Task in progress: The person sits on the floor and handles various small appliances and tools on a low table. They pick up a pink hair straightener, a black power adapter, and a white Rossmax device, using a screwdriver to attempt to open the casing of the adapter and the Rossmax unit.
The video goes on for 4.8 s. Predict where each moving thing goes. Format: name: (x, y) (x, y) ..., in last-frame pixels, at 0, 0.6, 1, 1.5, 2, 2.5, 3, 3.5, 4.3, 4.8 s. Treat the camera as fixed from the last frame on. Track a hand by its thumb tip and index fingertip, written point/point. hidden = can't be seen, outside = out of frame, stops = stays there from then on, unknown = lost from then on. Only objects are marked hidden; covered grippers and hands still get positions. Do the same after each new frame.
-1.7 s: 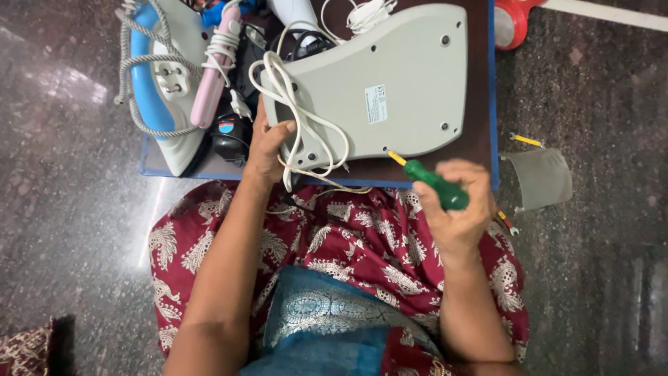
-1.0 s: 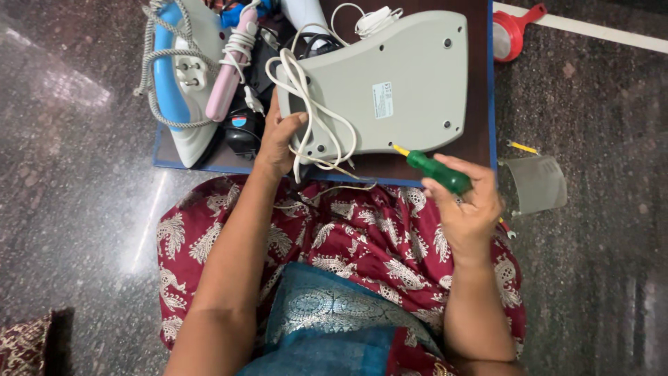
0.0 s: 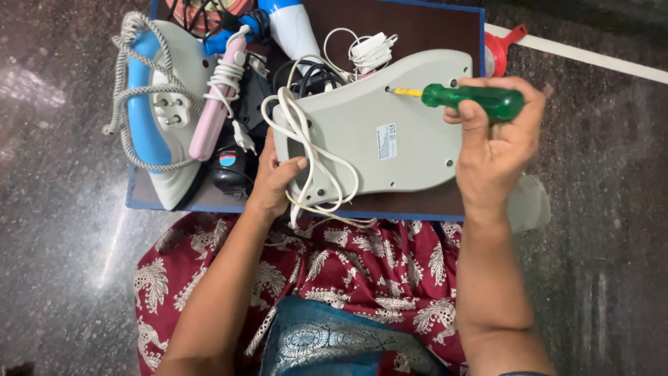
large green-handled screwdriver with yellow shaft: (457, 97) (448, 105) (449, 124) (465, 129) (530, 131) (572, 93) (544, 83) (550, 90) (531, 93) (583, 117)
right hand: (469, 96)/(493, 82) (448, 131)/(467, 89) (437, 148)/(459, 118) (446, 141)/(476, 115) (540, 137)/(567, 117) (597, 97)/(607, 86) (556, 97)/(580, 65) (553, 93)/(584, 73) (522, 100)/(555, 80) (605, 113)/(634, 103)

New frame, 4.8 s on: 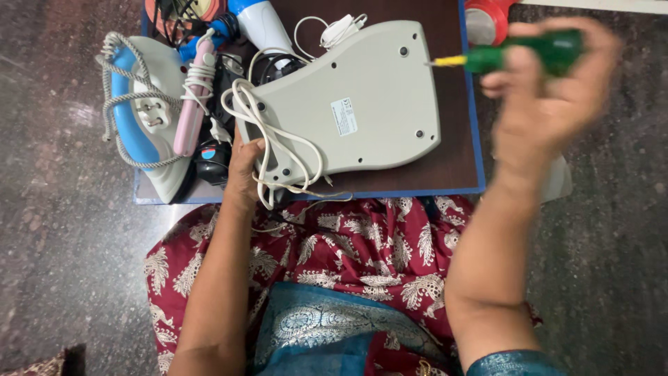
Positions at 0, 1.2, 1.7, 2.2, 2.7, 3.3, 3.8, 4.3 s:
large green-handled screwdriver with yellow shaft: (501, 57) (485, 156) (488, 153) (463, 155) (476, 151) (476, 150) (476, 154) (484, 151)
right hand: (519, 48)/(553, 31) (510, 152)/(533, 147) (505, 153)/(535, 141) (468, 154)/(510, 137) (481, 149)/(525, 124) (486, 155)/(520, 137) (482, 148)/(515, 137) (489, 155)/(527, 133)

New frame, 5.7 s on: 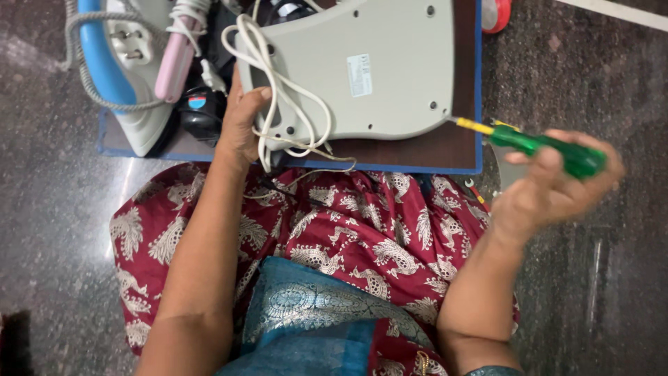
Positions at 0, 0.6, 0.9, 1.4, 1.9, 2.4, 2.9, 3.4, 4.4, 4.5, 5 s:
large green-handled screwdriver with yellow shaft: (524, 144) (356, 151) (312, 157) (308, 148) (296, 155) (289, 164) (303, 175) (296, 180) (308, 181) (324, 175) (432, 128)
left hand: (267, 92)/(260, 48) (274, 87)/(262, 38) (274, 85)/(262, 32) (271, 86)/(255, 30) (273, 86)/(261, 31) (273, 88)/(262, 37) (274, 90)/(265, 40) (274, 89)/(266, 44) (279, 93)/(272, 48) (277, 92)/(272, 46) (269, 88)/(261, 43)
right hand: (538, 142)/(570, 134) (375, 164)/(396, 134) (328, 165)/(344, 136) (318, 156)/(334, 124) (305, 166)/(317, 129) (290, 189)/(285, 151) (309, 202)/(302, 172) (303, 206)/(295, 185) (296, 203)/(309, 174) (323, 192)/(338, 169) (439, 125)/(457, 107)

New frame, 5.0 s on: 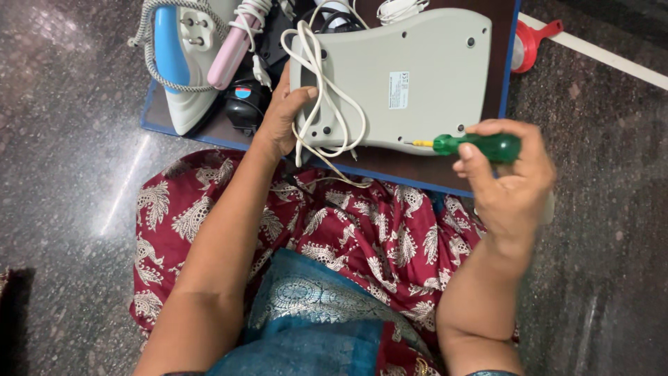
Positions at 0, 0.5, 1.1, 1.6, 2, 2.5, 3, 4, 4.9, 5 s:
large green-handled screwdriver with yellow shaft: (461, 145) (441, 148) (449, 144) (450, 148) (447, 151) (444, 150) (505, 76) (449, 23) (582, 114) (583, 139)
right hand: (468, 143)/(486, 129) (444, 160)/(453, 132) (461, 152)/(471, 129) (456, 153)/(473, 138) (462, 154)/(473, 138) (457, 163)/(463, 141) (519, 88)/(539, 76) (450, 15)/outside (639, 112)/(657, 108) (638, 131)/(651, 130)

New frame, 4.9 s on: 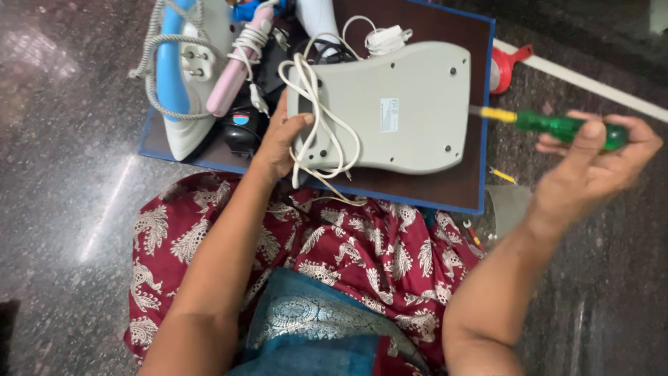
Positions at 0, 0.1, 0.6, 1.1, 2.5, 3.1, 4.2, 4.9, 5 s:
white and grey Rossmax nebulizer with cord: (381, 110) (376, 109) (370, 104) (371, 103) (369, 104) (369, 105) (381, 111) (436, 108) (448, 107)
large green-handled screwdriver with yellow shaft: (547, 124) (551, 146) (514, 145) (507, 153) (498, 146) (499, 141) (522, 160) (574, 201) (567, 198)
left hand: (307, 119)/(305, 83) (305, 119)/(301, 82) (299, 117)/(295, 81) (300, 115)/(296, 80) (299, 114)/(294, 80) (300, 115)/(294, 82) (306, 117)/(303, 85) (390, 105)/(374, 45) (414, 99)/(399, 36)
right hand: (594, 120)/(609, 117) (595, 137)/(607, 137) (530, 131)/(545, 129) (527, 156)/(538, 137) (505, 146)/(518, 126) (501, 145)/(512, 126) (582, 158)/(574, 153) (586, 148)/(581, 149) (568, 147)/(561, 145)

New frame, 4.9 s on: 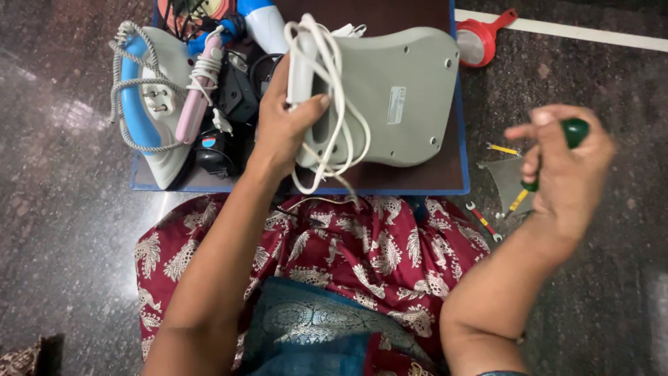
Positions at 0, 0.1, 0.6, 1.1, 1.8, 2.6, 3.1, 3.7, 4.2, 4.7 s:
white and grey Rossmax nebulizer with cord: (374, 98) (382, 95) (454, 91) (415, 111) (422, 99) (406, 90) (404, 98) (402, 105) (380, 100) (380, 100)
large green-handled screwdriver with yellow shaft: (541, 169) (539, 166) (491, 162) (471, 165) (476, 152) (472, 147) (479, 160) (491, 181) (467, 139) (365, 141)
left hand: (322, 105)/(302, 49) (339, 96)/(320, 36) (446, 142)/(467, 40) (424, 190)/(470, 171) (423, 181)/(456, 173) (419, 169)/(448, 154) (414, 176)/(444, 161) (413, 189)/(437, 170) (337, 184)/(351, 161) (315, 170)/(316, 139)
right hand: (541, 110)/(540, 112) (527, 111)/(524, 110) (512, 96)/(479, 118) (464, 107)/(449, 122) (462, 109)/(459, 107) (455, 108)/(463, 101) (460, 158)/(464, 156) (473, 169)/(471, 170) (473, 115)/(493, 102) (350, 150)/(362, 130)

